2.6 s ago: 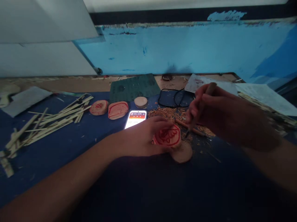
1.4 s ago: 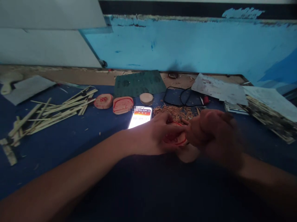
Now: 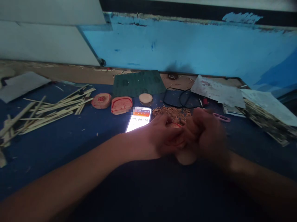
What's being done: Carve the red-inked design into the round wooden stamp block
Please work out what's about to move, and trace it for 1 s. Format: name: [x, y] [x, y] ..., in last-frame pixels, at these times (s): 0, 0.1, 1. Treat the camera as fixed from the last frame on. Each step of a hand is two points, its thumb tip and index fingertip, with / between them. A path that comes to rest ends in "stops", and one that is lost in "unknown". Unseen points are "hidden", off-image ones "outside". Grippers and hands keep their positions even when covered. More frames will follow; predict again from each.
round wooden stamp block with red design: [174, 136] [175, 136] [174, 142]
right hand: [193, 106]/[207, 129] [192, 109]/[210, 130] [192, 131]/[199, 159]

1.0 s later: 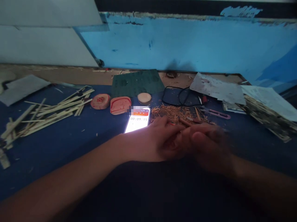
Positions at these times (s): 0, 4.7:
left hand: [183, 155]/[180, 142] [184, 155]/[185, 136]
right hand: [189, 129]/[197, 156] [196, 129]/[214, 155]

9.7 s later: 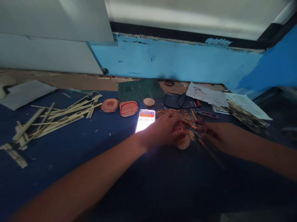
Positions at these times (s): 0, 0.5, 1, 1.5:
wooden-handled carving gouge: [189, 123] [189, 123] [196, 124] [192, 125]
left hand: [185, 133]/[182, 125] [184, 133]/[181, 127] [183, 134]/[180, 130] [179, 134]/[178, 135]
right hand: [199, 132]/[199, 133] [193, 123]/[195, 125] [193, 118]/[191, 121] [193, 119]/[192, 138]

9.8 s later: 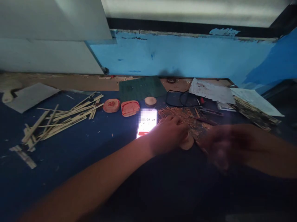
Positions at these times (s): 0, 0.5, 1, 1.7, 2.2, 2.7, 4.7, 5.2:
round wooden stamp block with red design: hidden hidden [180, 133] [181, 137] [181, 136] hidden [174, 130] [174, 130]
left hand: [186, 135]/[185, 133] [186, 131]/[184, 135] [184, 145]/[182, 140] [186, 145]/[183, 138] [185, 145]/[185, 138] unknown

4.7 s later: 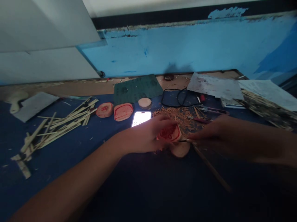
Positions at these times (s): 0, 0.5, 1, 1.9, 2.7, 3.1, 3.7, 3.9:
wooden-handled carving gouge: [200, 139] [203, 136] [204, 122] [195, 123] [202, 117] [204, 119] [205, 114] [205, 113]
left hand: [170, 144]/[180, 123] [169, 146]/[180, 122] [179, 146]/[181, 124] [178, 147]/[184, 130] [177, 145]/[183, 128] [181, 139]/[185, 132] [178, 139]/[179, 120] [179, 143]/[180, 122]
right hand: [196, 144]/[194, 146] [197, 144]/[191, 144] [200, 128]/[196, 114] [189, 133]/[197, 129] [192, 122]/[203, 122] [195, 126]/[208, 127] unknown

